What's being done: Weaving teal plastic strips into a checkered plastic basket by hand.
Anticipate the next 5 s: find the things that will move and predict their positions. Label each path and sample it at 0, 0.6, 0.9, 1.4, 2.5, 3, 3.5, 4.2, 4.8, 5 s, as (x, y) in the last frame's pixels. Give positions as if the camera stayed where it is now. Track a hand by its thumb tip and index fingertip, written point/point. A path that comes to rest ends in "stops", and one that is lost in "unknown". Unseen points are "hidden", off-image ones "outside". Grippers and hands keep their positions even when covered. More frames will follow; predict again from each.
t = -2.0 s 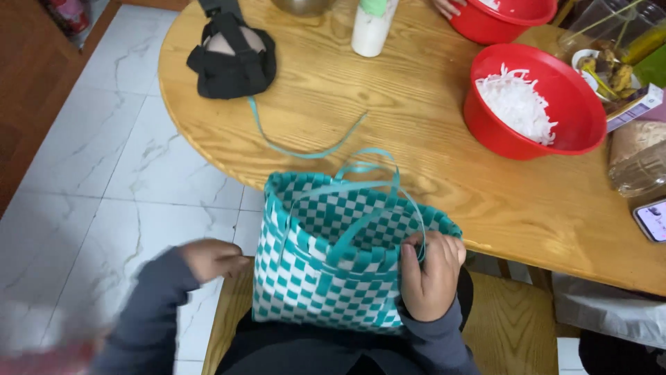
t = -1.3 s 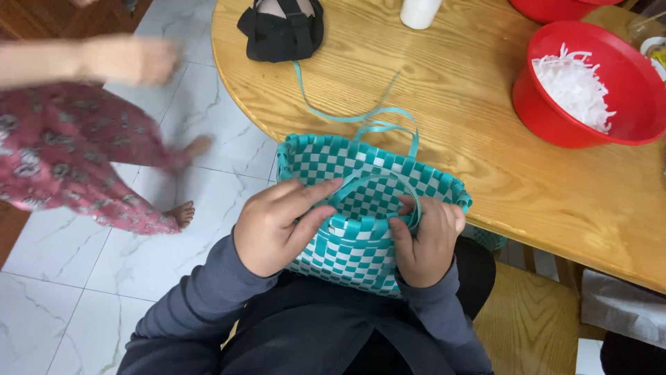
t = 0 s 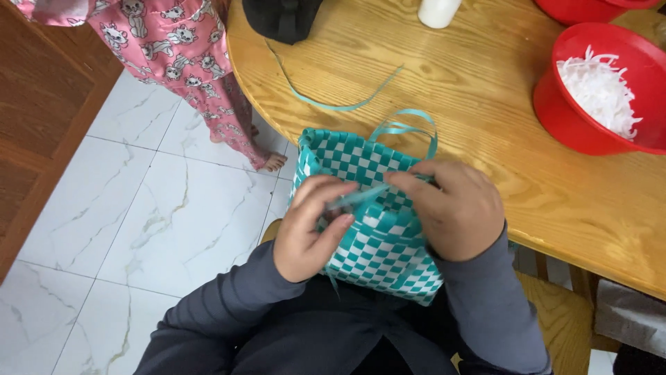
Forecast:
teal plastic handle strip: (375, 192) (378, 183) (383, 176) (377, 178) (451, 101) (451, 101) (451, 101) (429, 118) (411, 133) (401, 160)
left hand: (349, 212)/(355, 183) (338, 237)/(339, 233) (351, 233)/(337, 239) (350, 233)/(338, 237) (410, 233)/(421, 222) (422, 251)/(417, 231) (407, 250)/(418, 237) (381, 167)/(394, 154) (426, 164)/(442, 123) (387, 157)/(390, 153)
right hand: (402, 172)/(401, 167) (414, 152)/(396, 155) (411, 147)/(393, 147) (414, 149)/(397, 150) (426, 196)/(445, 189) (421, 193)/(440, 185) (420, 196)/(436, 191) (416, 219)/(422, 190) (429, 230)/(440, 216) (433, 230)/(441, 216)

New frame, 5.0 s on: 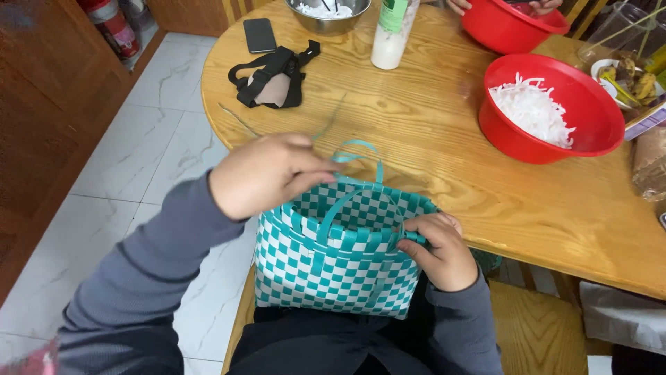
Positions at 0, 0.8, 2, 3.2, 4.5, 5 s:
teal and white checkered woven basket: (341, 248) (330, 240) (328, 232) (336, 235) stops
teal plastic handle strip: (349, 179) (355, 195) (358, 190) (393, 160) (346, 186) (349, 188)
left hand: (334, 177)/(339, 174) (328, 225)/(329, 201) (323, 242)/(309, 230) (314, 255)/(310, 254) (321, 242)/(321, 238) (319, 232)/(316, 231)
right hand: (397, 243)/(404, 230) (392, 197)/(382, 176) (404, 178)/(393, 166) (332, 224)/(339, 220) (346, 230)/(358, 242) (351, 226)/(360, 238)

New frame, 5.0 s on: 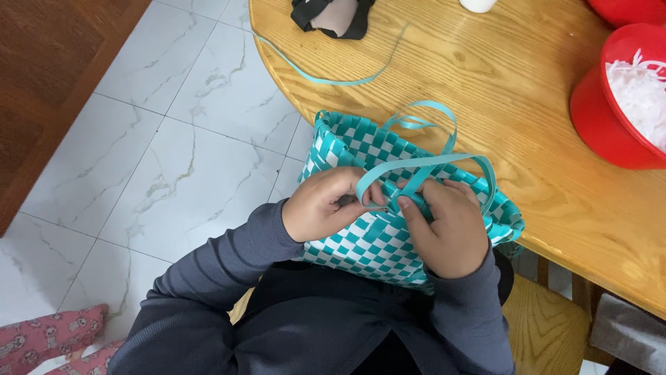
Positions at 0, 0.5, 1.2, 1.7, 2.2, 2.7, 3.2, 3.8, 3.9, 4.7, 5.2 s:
teal plastic handle strip: (429, 160) (435, 170) (478, 174) (456, 149) (457, 154) (457, 172) (461, 157) (443, 160) (442, 161) (442, 170) (432, 169)
left hand: (378, 202)/(376, 202) (375, 201)/(376, 204) (381, 200)/(399, 197) (383, 190)/(388, 200) (385, 193)/(389, 203) (382, 236)/(389, 208) (377, 230)/(385, 220) (371, 267)/(366, 258) (367, 269)/(362, 260) (360, 272)/(349, 270) (362, 251)/(356, 246)
right hand: (408, 200)/(415, 215) (404, 197)/(419, 220) (400, 200)/(401, 202) (403, 199)/(410, 211) (403, 199)/(410, 212) (405, 197)/(401, 197) (407, 195)/(416, 208) (408, 197)/(414, 214) (407, 198)/(414, 215) (417, 194)/(429, 165) (388, 205)/(406, 205)

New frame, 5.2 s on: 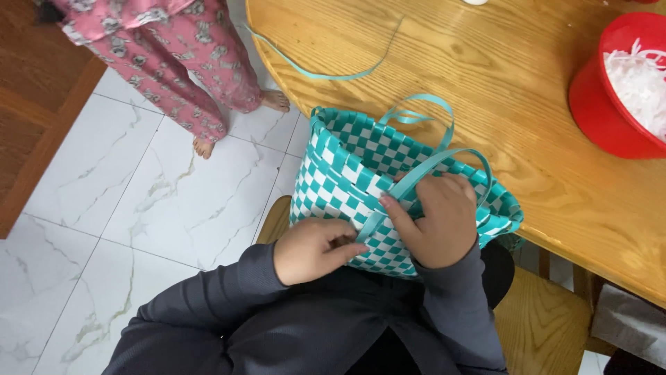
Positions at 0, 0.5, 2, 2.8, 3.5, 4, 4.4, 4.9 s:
teal plastic handle strip: (432, 161) (426, 151) (427, 143) (427, 142) (426, 149) (429, 150) (428, 150) (423, 140)
left hand: (363, 244)/(357, 240) (362, 222)/(372, 220) (361, 229)/(359, 220) (358, 247)/(351, 245) (355, 211)/(346, 227) (356, 202)/(348, 260) (363, 211)/(367, 233) (346, 218)/(362, 217)
right hand: (389, 198)/(407, 197) (384, 189)/(397, 174) (389, 181)/(406, 179) (389, 180)/(402, 187) (386, 214)/(405, 194) (370, 210)/(375, 184) (371, 215)/(366, 194) (384, 203)/(378, 201)

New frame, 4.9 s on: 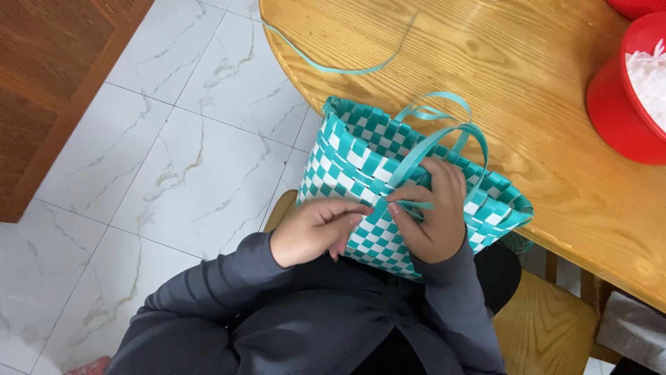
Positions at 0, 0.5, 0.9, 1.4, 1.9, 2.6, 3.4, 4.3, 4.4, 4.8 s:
teal plastic handle strip: (437, 136) (434, 138) (432, 140) (432, 140) (433, 138) (430, 137) (429, 127) stops
left hand: (356, 214)/(371, 213) (359, 228)/(371, 217) (369, 230)/(364, 218) (375, 222)/(370, 221) (365, 237)/(352, 227) (374, 217)/(384, 218) (374, 185)/(378, 184) (383, 178)/(378, 175) stops
right hand: (394, 200)/(388, 197) (397, 201)/(393, 203) (387, 202)/(386, 204) (390, 201)/(388, 204) (389, 200)/(390, 202) (393, 199)/(391, 206) (396, 182)/(396, 186) (400, 175)/(400, 181) stops

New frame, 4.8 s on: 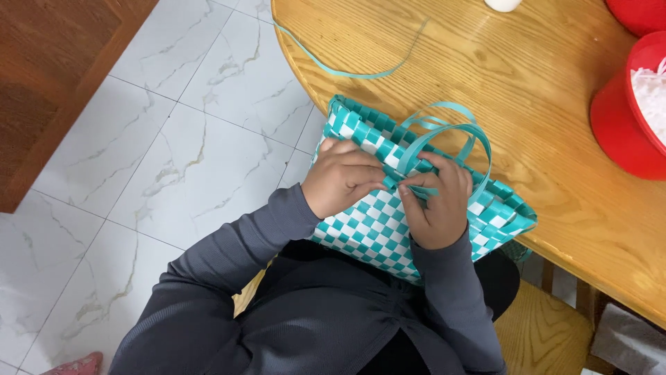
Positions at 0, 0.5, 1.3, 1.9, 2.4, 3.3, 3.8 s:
teal and white checkered woven basket: (406, 194) (404, 195) (401, 193) (400, 196) (393, 207) (388, 211) (388, 211)
teal plastic handle strip: (437, 130) (438, 131) (436, 130) (433, 131) (405, 161) (398, 172) (398, 172)
left hand: (390, 184)/(385, 178) (399, 190)/(394, 183) (391, 193)/(384, 187) (374, 204)/(376, 207) (355, 231)/(363, 230) (370, 206)/(370, 206) (366, 203)/(365, 206)
right hand: (405, 180)/(404, 186) (409, 180)/(408, 185) (406, 179)/(405, 185) (399, 182)/(400, 187) (391, 201)/(412, 147) (390, 183)/(368, 155) (385, 182)/(362, 157)

